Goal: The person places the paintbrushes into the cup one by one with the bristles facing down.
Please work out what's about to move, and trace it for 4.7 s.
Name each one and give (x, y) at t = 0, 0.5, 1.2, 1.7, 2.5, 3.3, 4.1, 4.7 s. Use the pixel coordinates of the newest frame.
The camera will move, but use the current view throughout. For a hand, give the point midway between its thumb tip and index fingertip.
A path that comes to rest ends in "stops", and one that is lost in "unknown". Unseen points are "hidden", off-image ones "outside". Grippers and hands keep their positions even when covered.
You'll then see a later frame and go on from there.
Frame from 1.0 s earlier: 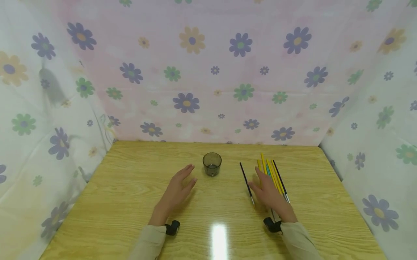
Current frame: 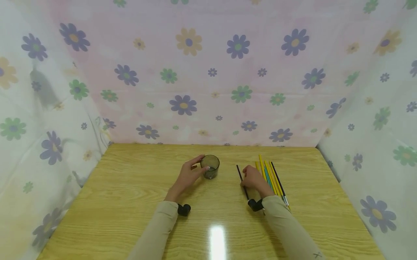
thin dark purple paintbrush: (244, 186) (243, 187) (245, 188) (246, 187) (247, 185) (240, 179) (233, 168) (230, 160)
right hand: (238, 178) (237, 178) (239, 180) (238, 180) (242, 176) (235, 172) (229, 160) (226, 152)

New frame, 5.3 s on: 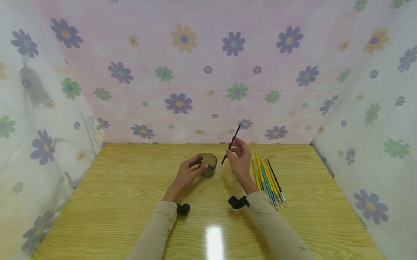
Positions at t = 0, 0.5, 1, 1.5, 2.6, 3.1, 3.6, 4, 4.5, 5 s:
thin dark purple paintbrush: (229, 150) (224, 148) (223, 146) (222, 146) (219, 146) (217, 149) (216, 152) stops
right hand: (224, 144) (220, 145) (219, 143) (218, 142) (215, 143) (213, 147) (212, 150) (218, 154) (243, 158) (263, 162)

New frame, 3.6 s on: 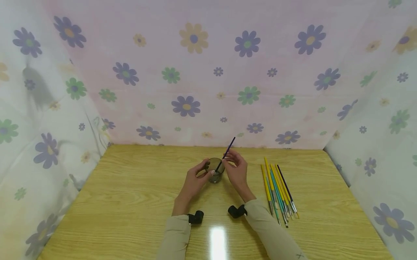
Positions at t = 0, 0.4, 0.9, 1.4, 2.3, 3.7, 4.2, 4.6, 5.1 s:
thicker dark purple paintbrush: (288, 190) (288, 190) (288, 190) (288, 190) (288, 190) (290, 192) (292, 191) (294, 191) (296, 190)
right hand: (220, 155) (226, 159) (253, 164) (274, 169) (288, 180) (284, 186) (284, 186) (287, 184) (290, 181)

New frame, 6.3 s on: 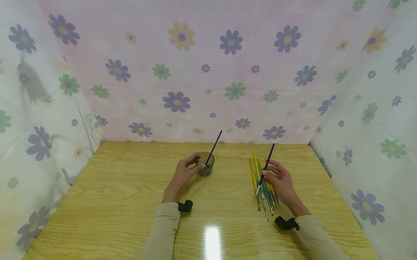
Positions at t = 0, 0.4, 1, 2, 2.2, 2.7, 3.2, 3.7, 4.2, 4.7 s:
thicker dark purple paintbrush: (265, 170) (252, 164) (235, 147) (220, 148) (219, 148) (216, 149) stops
right hand: (261, 166) (248, 161) (230, 144) (214, 148) (213, 148) (210, 149) (210, 150) (225, 152) (252, 162) (269, 171)

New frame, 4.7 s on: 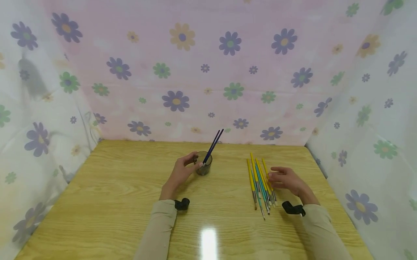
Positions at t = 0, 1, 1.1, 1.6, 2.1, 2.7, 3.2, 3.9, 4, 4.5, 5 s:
yellow paintbrush with white bristles: (270, 182) (270, 182) (270, 182) (271, 182) (274, 181) (275, 179) (275, 178) (264, 177) (262, 177) (250, 176) (234, 176)
right hand: (266, 170) (265, 176) (265, 177) (264, 178) (269, 175) (270, 173) (270, 173) (259, 173) (257, 172) (246, 173) (231, 170)

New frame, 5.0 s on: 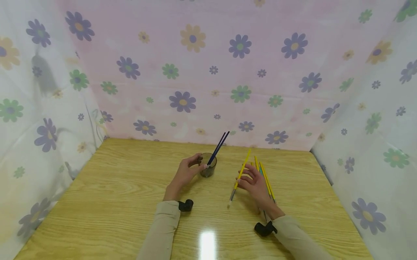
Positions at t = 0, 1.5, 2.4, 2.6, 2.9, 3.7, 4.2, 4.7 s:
yellow paintbrush with white bristles: (239, 178) (228, 148) (220, 149) stops
right hand: (236, 173) (222, 149) (215, 150) (213, 151) (216, 151) (246, 163) (268, 169) (266, 183)

